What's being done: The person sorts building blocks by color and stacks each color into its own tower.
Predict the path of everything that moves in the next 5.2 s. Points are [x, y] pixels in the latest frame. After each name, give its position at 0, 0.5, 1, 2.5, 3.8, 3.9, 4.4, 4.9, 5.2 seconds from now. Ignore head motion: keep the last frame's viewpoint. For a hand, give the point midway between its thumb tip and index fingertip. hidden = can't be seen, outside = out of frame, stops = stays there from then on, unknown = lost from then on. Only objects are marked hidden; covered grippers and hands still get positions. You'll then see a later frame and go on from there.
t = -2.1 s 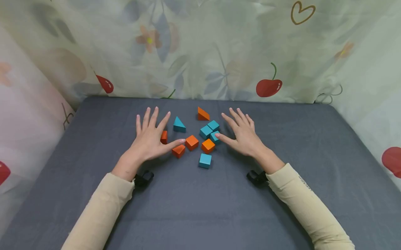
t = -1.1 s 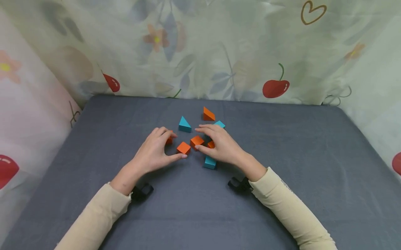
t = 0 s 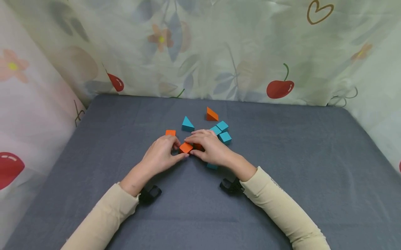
orange cube: [186, 149] [183, 149] [176, 150] [159, 159] stops
orange cube: [170, 134] [170, 134] [170, 134] [170, 134] [170, 134] [170, 134] [168, 137] [169, 137] [171, 142]
left hand: [185, 151] [182, 150] [176, 150] [158, 157] stops
right hand: [188, 146] [187, 147] [182, 148] [164, 156] [174, 132] [174, 133] [172, 134] [173, 135] [176, 140]

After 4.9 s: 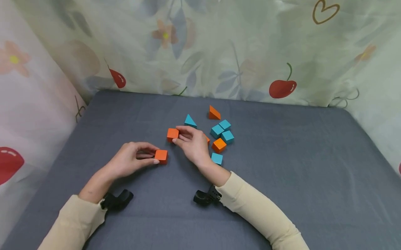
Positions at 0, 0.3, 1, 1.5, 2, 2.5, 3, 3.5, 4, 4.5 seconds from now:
orange cube: [173, 135] [175, 140] [176, 155] [172, 157] stops
orange cube: [208, 140] [208, 140] [208, 140] [208, 140] [208, 140] [208, 140] [208, 140] [200, 142] [196, 144] [192, 141]
right hand: [176, 133] [178, 138] [179, 153] [175, 155] [175, 155] [183, 145] [195, 140] [198, 139] [197, 142] [192, 139]

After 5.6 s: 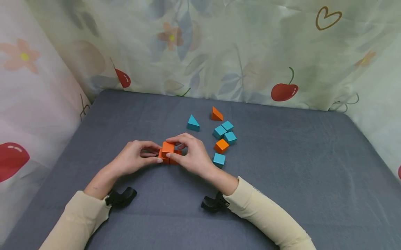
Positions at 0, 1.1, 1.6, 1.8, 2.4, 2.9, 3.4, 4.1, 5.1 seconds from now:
lighter orange cube: [222, 146] [222, 146] [222, 146] [222, 146] [222, 146] [222, 146] [222, 147] [218, 139] [185, 149]
right hand: [168, 147] [165, 148] [176, 146] [184, 145] [207, 141] [216, 143] [219, 145] [216, 139] [184, 148]

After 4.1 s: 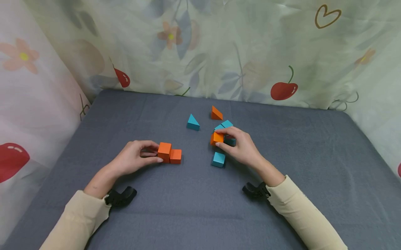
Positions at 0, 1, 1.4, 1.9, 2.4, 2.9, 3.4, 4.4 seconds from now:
lighter orange cube: [217, 139] [185, 148] [178, 151] stops
right hand: [215, 138] [184, 148] [178, 150] [175, 150] [180, 148] [195, 133] [206, 118] [210, 111]

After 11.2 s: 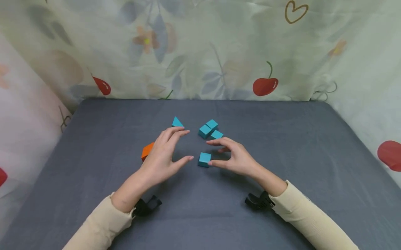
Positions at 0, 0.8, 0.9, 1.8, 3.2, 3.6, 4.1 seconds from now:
blue cube: [204, 160] [204, 160] [204, 160] [205, 158] [223, 156] stops
left hand: [192, 145] [205, 154] [204, 155] [202, 158] [219, 156] [219, 156] [213, 149]
right hand: [208, 152] [209, 155] [208, 156] [207, 158] [223, 154] stops

